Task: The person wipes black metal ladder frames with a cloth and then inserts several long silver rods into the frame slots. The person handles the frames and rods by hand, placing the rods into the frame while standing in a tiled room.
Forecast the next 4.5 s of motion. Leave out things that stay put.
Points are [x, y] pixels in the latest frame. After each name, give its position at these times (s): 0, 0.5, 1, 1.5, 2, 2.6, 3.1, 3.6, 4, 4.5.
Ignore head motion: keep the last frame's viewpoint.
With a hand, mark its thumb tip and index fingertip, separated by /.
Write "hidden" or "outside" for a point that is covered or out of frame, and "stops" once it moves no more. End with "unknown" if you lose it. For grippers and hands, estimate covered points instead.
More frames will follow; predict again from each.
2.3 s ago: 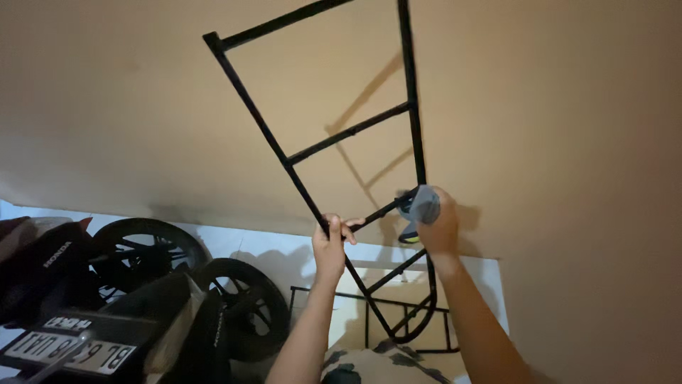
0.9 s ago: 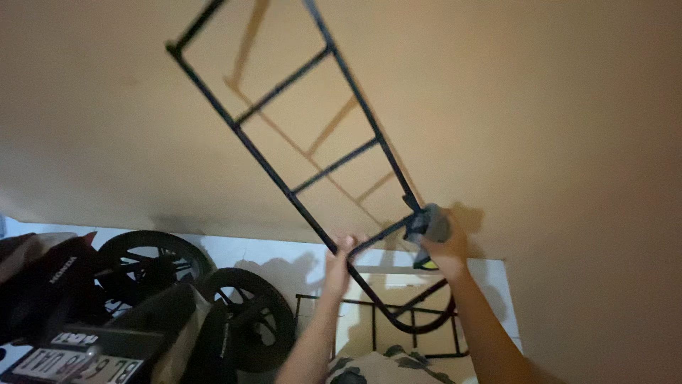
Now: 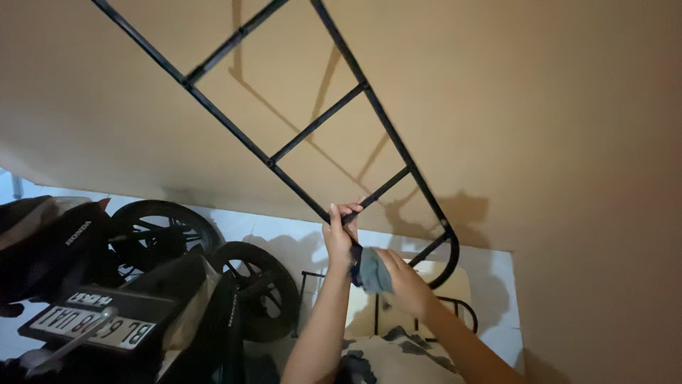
black metal ladder frame: [318, 124] [320, 127] [320, 125] [319, 130] [338, 142] [313, 140] [319, 141] [295, 154] [280, 177] [300, 178]
gray and yellow cloth: [372, 270] [407, 278] [517, 258] [462, 259] [491, 229] [464, 243] [453, 253] [480, 262] [430, 268] [412, 273]
left hand: [330, 209]/[346, 215] [323, 208]/[336, 216] [324, 208]/[337, 218] [326, 210]/[339, 222] [338, 223]/[352, 235] [323, 222]/[337, 235] [325, 223]/[337, 235] [319, 223]/[334, 231] [314, 230]/[330, 234] [325, 235]/[339, 241]
right hand: [388, 289]/[375, 251] [413, 282]/[402, 254] [513, 252]/[499, 228] [461, 270]/[470, 235] [504, 211]/[483, 207] [460, 245]/[463, 222] [448, 266]/[464, 228] [475, 259]/[482, 247] [434, 272]/[446, 253] [442, 268]/[440, 253]

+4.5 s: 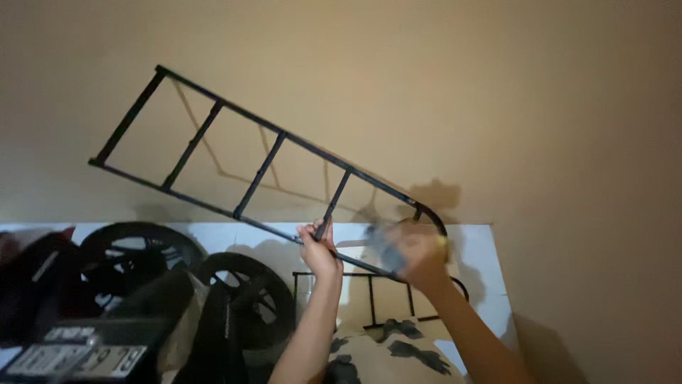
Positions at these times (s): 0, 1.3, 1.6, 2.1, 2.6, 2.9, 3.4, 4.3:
black metal ladder frame: [260, 175] [398, 178] [440, 207] [474, 230] [552, 340] outside outside outside
gray and yellow cloth: [389, 249] [465, 339] [522, 367] [505, 382] outside stops
left hand: [298, 229]/[312, 232] [420, 251]/[429, 258] [441, 249]/[450, 258] [445, 261]/[457, 277] [516, 369]/outside outside outside outside
right hand: [416, 238]/[412, 225] [467, 339]/[481, 324] [512, 376]/[544, 365] outside/[526, 371] outside outside outside outside

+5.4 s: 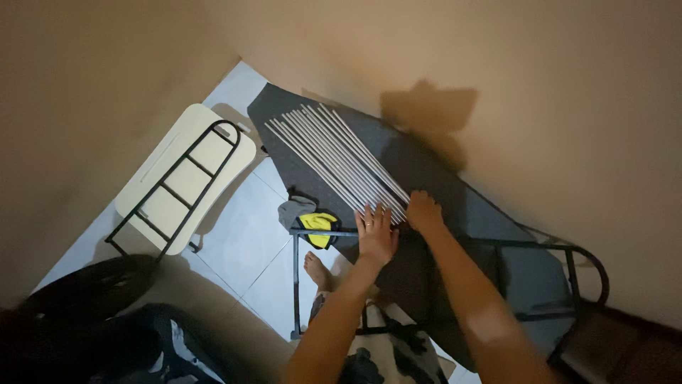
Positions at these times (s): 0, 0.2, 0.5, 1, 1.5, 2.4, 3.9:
long silver rod: hidden hidden [382, 160] [251, 157] [164, 168] [192, 109] [229, 53]
long silver rod: hidden hidden [380, 160] [268, 166] [200, 171] [223, 164] [220, 126]
long silver rod: hidden hidden [364, 159] [263, 164] [198, 172] [218, 167] [216, 128]
long silver rod: hidden hidden [358, 156] [253, 155] [196, 173] [214, 169] [210, 125]
left hand: [397, 231]/[387, 207] [397, 231]/[386, 209] [394, 218]/[383, 200] [297, 196]/[301, 195] [209, 198]/[217, 201] [220, 167]/[230, 168] [221, 140]/[233, 140]
right hand: [410, 209]/[416, 199] [414, 207]/[418, 201] [415, 213]/[420, 211] [317, 245]/[317, 220] [218, 178]/[219, 177] [215, 126]/[217, 124] [232, 75]/[235, 95]

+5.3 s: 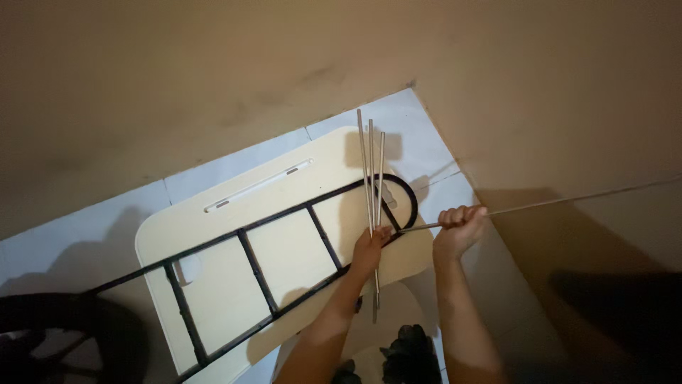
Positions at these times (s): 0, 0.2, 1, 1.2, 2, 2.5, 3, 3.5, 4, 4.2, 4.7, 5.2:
long silver rod: [522, 208] [498, 206] [495, 225] [493, 211] [495, 215] [496, 207] stops
long silver rod: [379, 213] [384, 209] [375, 186] [373, 185] [370, 193] [361, 181] [447, 120] [463, 134] stops
long silver rod: [374, 213] [377, 210] [370, 186] [369, 186] [371, 187] [362, 174] [353, 180] [381, 168] [382, 168] [384, 168] [381, 165] [385, 160]
long silver rod: [369, 203] [372, 200] [360, 185] [358, 182] [362, 186] [349, 168] [347, 177] [373, 167] [374, 162] [378, 163] stops
left hand: [378, 227]/[386, 227] [382, 227]/[390, 229] [371, 221]/[382, 225] [370, 221]/[378, 221] [376, 220]/[385, 222] [365, 207]/[377, 214] [359, 192]/[369, 199] [383, 194]/[391, 200] [387, 194]/[394, 198] [387, 194]/[394, 196] [386, 187]/[394, 191] [388, 185]/[395, 191]
right hand: [482, 209]/[466, 223] [444, 215]/[438, 229] [440, 224]/[440, 228] [428, 221]/[429, 226] [405, 223]/[412, 233] [378, 229]/[371, 213] [423, 161]/[422, 168] [443, 161]/[444, 167] [445, 159]/[446, 166] [444, 162]/[446, 166] [442, 162]/[436, 170] [437, 160]/[436, 170]

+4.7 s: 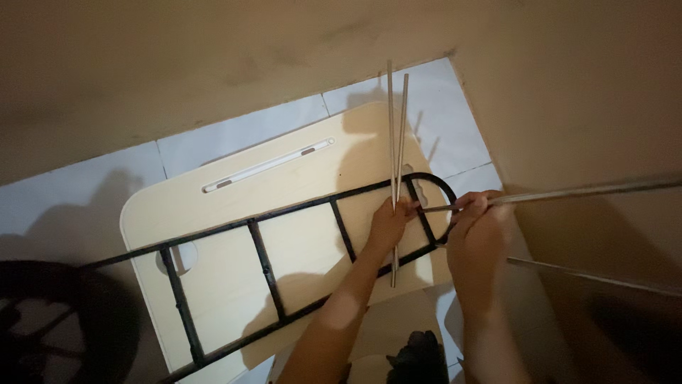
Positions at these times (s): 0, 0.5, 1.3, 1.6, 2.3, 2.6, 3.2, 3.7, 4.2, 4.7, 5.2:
long silver rod: [543, 195] [539, 182] [576, 199] stops
long silver rod: [400, 176] [405, 171] [443, 147] [549, 114] [558, 199] [553, 203] [545, 178] [535, 115] [533, 104] stops
long silver rod: [392, 169] [399, 168] [434, 149] [384, 171] [413, 134] [397, 141] [399, 140] [382, 142] [371, 89] [472, 144] [468, 146]
left hand: [402, 200]/[410, 204] [404, 198]/[411, 205] [413, 197]/[422, 205] [386, 175]/[398, 169] [417, 183]/[419, 174] [406, 177]/[414, 173] [408, 175]/[416, 173] [396, 180]/[402, 172] [366, 202]/[372, 193] [367, 214]/[338, 181] [369, 209]/[341, 177]
right hand: [481, 195]/[472, 201] [472, 187]/[469, 197] [433, 191]/[441, 173] [462, 170]/[472, 160] [483, 181]/[491, 181] [478, 182]/[487, 182] [471, 173]/[468, 178] [468, 139]/[467, 141] [352, 181]/[360, 169] [386, 161]/[390, 162] [385, 161]/[385, 167]

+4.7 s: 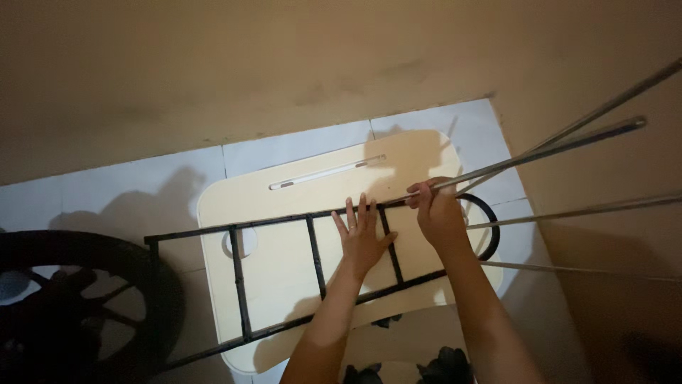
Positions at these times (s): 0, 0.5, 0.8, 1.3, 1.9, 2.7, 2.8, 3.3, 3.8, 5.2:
long silver rod: [511, 162] [507, 165] [496, 159] [427, 153] [455, 172] stops
bunch of silver rods: hidden hidden hidden hidden hidden outside outside outside outside [365, 283]
left hand: [396, 236]/[371, 202] [399, 232]/[374, 199] [398, 233]/[374, 200] [399, 233]/[376, 201] [415, 236]/[394, 204] outside outside outside outside [386, 312]/[396, 305]
right hand: [422, 185]/[425, 187] [421, 185]/[419, 191] [415, 186]/[413, 191] [389, 190]/[399, 188] [418, 204]/[434, 182] outside outside outside outside [388, 344]/[387, 326]

